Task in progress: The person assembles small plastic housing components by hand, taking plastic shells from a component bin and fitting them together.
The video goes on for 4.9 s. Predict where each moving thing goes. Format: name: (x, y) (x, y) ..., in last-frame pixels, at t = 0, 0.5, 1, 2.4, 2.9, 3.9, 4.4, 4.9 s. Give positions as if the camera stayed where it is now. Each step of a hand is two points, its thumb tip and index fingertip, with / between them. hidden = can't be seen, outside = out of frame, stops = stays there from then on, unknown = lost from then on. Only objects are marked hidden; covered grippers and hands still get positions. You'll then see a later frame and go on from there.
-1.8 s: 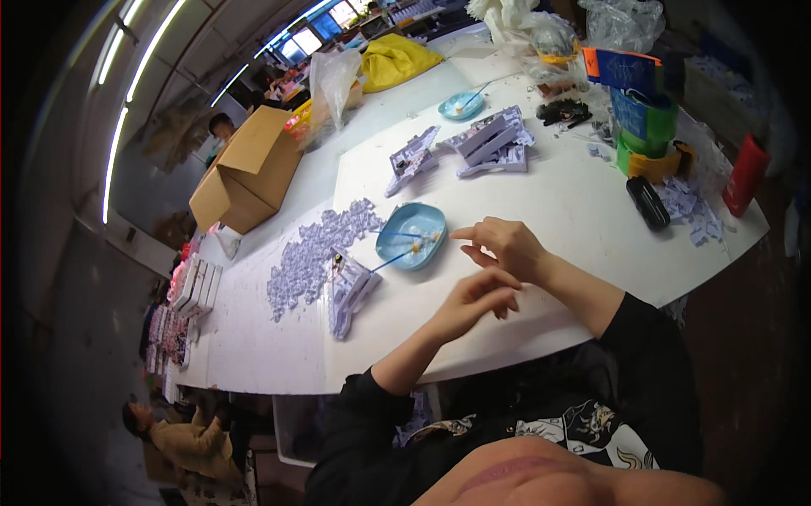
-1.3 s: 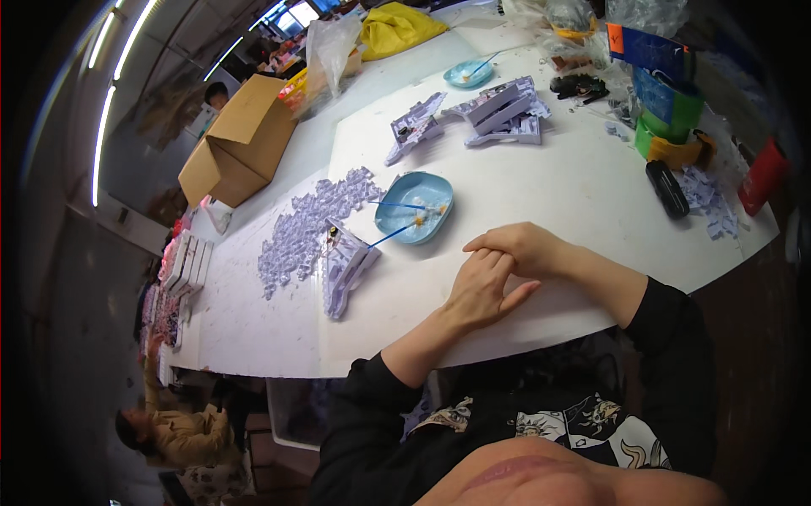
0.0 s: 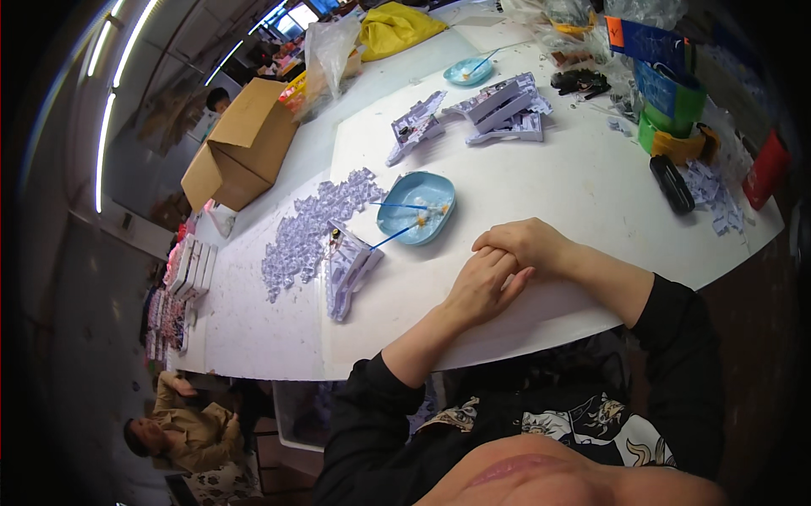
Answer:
left hand: (528, 273)/(523, 264) (526, 273)/(523, 266) (525, 274)/(523, 265) (526, 274)/(524, 265) (527, 275)/(523, 266) (551, 267)/(535, 262) stops

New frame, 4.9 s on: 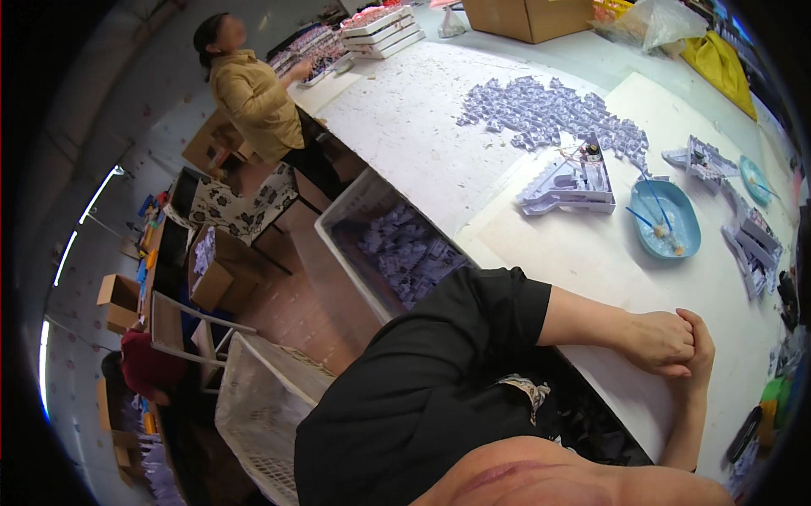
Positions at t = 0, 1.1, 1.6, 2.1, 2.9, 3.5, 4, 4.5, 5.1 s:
left hand: (677, 379)/(671, 359) (662, 170)/(658, 155) (534, 31)/(530, 22) (484, 94)/(483, 98) (498, 93)/(505, 108) (502, 93)/(509, 108) (488, 88)/(500, 90) (427, 115)/(414, 119) (443, 99)/(430, 98)
right hand: (672, 338)/(682, 313) (703, 312)/(724, 289) (708, 311)/(723, 290) (706, 307)/(720, 287) (691, 322)/(693, 306) stops

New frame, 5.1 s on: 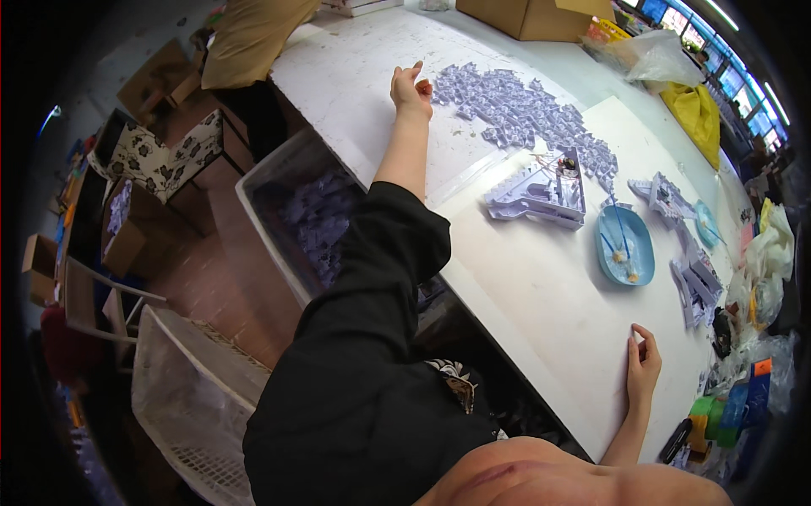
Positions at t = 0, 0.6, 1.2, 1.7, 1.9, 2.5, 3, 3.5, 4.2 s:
left hand: (416, 72)/(399, 67) (416, 71)/(417, 71) (417, 71)/(418, 70) (419, 71)/(423, 71) (421, 72)/(422, 72) (426, 59)/(439, 58) outside outside (524, 477)/(551, 450)

